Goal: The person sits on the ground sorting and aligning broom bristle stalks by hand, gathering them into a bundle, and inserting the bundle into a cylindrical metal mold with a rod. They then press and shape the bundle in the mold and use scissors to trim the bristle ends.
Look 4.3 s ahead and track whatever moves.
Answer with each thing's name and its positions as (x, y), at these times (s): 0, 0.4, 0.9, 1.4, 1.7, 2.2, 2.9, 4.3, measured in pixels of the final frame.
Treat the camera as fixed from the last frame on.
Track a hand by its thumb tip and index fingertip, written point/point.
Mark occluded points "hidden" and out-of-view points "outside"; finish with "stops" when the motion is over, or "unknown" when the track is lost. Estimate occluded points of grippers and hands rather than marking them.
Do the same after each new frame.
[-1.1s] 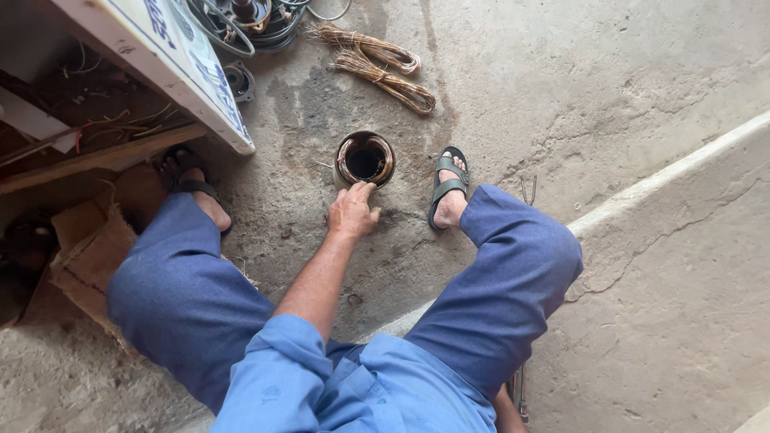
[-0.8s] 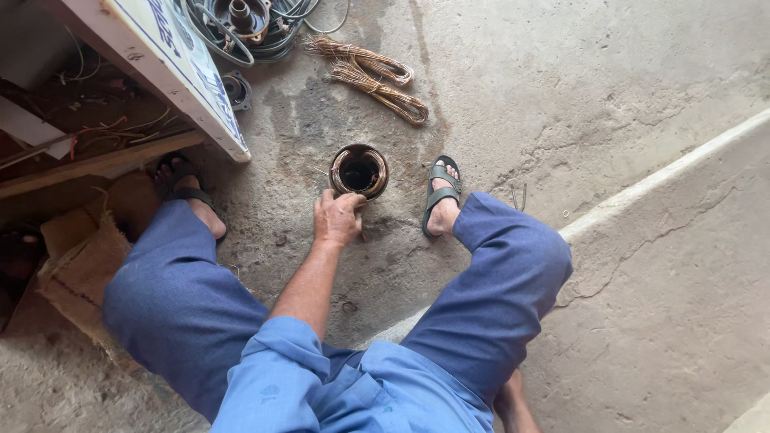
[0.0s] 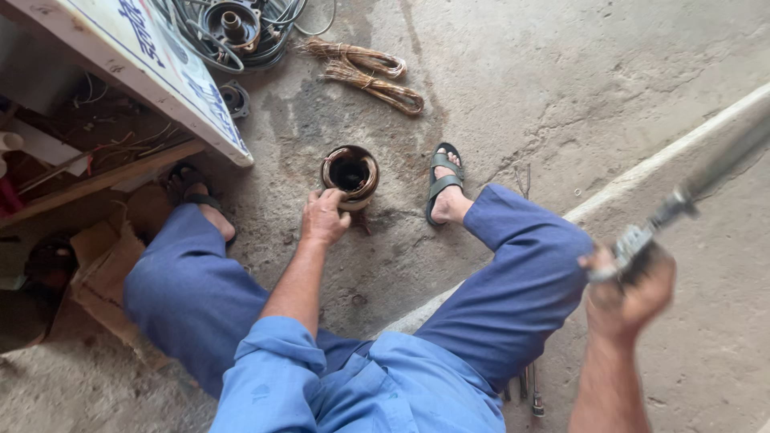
large metal scissors: (674, 207) (437, 150) (426, 158) (415, 163) (411, 155) (397, 141) (390, 151) (403, 174)
left hand: (348, 215)/(346, 193) (350, 228)/(343, 197) (367, 179)/(359, 171) (369, 185)/(353, 187) (364, 175)/(355, 175) (356, 263)/(350, 261) (362, 281)/(363, 271) (342, 196)/(326, 187)
right hand: (603, 251)/(617, 244) (465, 184)/(467, 173) (454, 195)/(455, 178) (450, 200)/(450, 181) (445, 188)/(447, 170) (430, 171)/(433, 158) (420, 176)/(421, 159) (421, 204)/(425, 190)

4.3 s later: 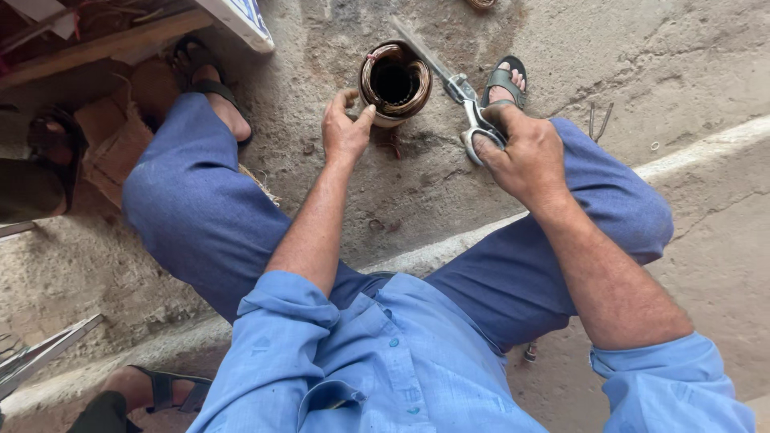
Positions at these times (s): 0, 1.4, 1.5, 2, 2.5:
large metal scissors: (460, 89) (442, 133) (443, 139) (439, 122) (440, 123)
left hand: (376, 103)/(358, 88) (405, 116)/(399, 93) (409, 118)/(398, 91) (410, 117)/(403, 99) (343, 129)/(353, 112)
right hand: (474, 135)/(483, 116) (447, 174)/(448, 174) (446, 174)/(446, 172) (446, 166)/(444, 168) (448, 165)/(445, 168)

